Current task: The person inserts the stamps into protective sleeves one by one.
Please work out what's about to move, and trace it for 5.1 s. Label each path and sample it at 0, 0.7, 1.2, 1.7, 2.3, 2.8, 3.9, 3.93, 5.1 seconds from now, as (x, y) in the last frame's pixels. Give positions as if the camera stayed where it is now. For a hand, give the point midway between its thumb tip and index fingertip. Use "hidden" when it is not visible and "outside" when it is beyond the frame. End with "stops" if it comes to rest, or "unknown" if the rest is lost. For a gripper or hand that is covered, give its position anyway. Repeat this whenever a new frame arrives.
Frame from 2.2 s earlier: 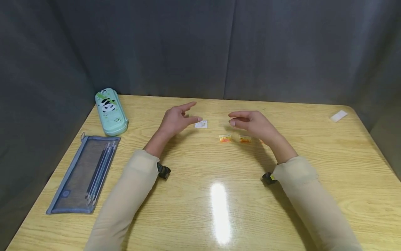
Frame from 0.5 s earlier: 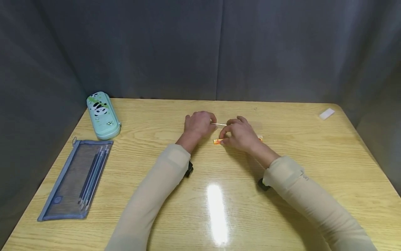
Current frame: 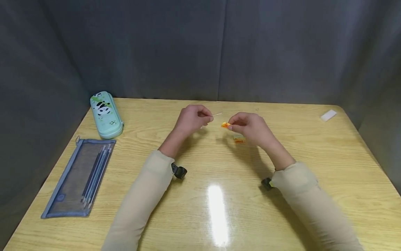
orange and yellow stamp: (226, 125) (232, 119) (232, 118) (233, 118) (231, 117) (232, 115) stops
right hand: (228, 126) (231, 119) stops

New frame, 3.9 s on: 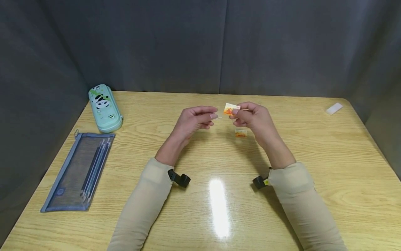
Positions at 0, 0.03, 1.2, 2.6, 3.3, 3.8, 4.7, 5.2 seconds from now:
orange and yellow stamp: (232, 109) (232, 109) (232, 107) (231, 107) (227, 113) (227, 117) stops
right hand: (232, 112) (232, 112) (231, 111) (230, 112) (227, 118) (228, 121) (229, 118) (231, 114)

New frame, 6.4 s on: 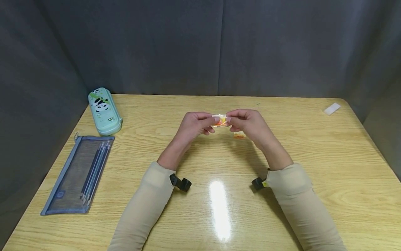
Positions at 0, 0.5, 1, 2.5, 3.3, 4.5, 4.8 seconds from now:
orange and yellow stamp: (220, 121) (222, 119) (221, 119) (216, 114) (212, 117) (215, 122) (215, 122)
left hand: (219, 119) (216, 117) (216, 118) (209, 115) (201, 119) (222, 108) (233, 114)
right hand: (226, 118) (228, 118) (229, 118) (222, 116) (222, 116) (237, 120) (240, 124)

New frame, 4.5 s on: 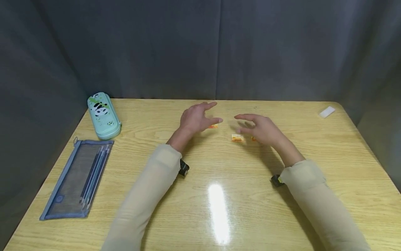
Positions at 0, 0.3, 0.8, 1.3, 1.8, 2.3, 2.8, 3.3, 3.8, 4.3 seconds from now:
orange and yellow stamp: (237, 137) (237, 137) (237, 137) (237, 137) (238, 137) (237, 117) (230, 113) (227, 117) stops
clear plastic stamp sleeve: hidden hidden hidden hidden (233, 122) (213, 118) (210, 114) (211, 118) stops
left hand: (220, 112) (230, 118) (236, 122) (235, 124) (230, 123) (220, 116) (209, 117) stops
right hand: (234, 123) (237, 128) (240, 133) (238, 139) (239, 136) (236, 119) (230, 114) stops

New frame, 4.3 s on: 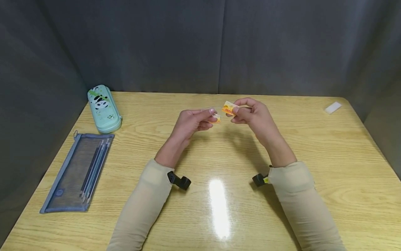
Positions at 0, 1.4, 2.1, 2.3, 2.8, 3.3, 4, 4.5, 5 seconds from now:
orange and yellow stamp: (230, 109) (226, 115) (226, 116) (225, 117) (224, 114) (224, 116) (223, 119) stops
clear plastic stamp sleeve: (214, 113) (214, 111) (218, 115) (220, 116) (222, 114) (223, 116) (221, 119) stops
left hand: (215, 113) (215, 111) (219, 114) (219, 115) (218, 113) (221, 117) (222, 120) stops
right hand: (232, 109) (228, 118) (227, 118) (227, 118) (231, 114) (230, 117) (228, 119) stops

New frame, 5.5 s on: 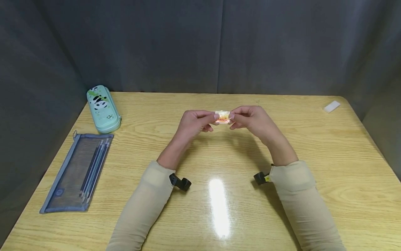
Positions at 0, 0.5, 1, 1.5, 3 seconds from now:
orange and yellow stamp: (222, 117) (227, 115) (234, 109) (234, 114) (233, 119)
clear plastic stamp sleeve: (222, 117) (227, 115) (234, 109) (234, 114) (233, 119)
left hand: (218, 116) (221, 113) (225, 108) (227, 112) (233, 107)
right hand: (229, 117) (234, 114) (240, 109) (240, 114) (244, 114)

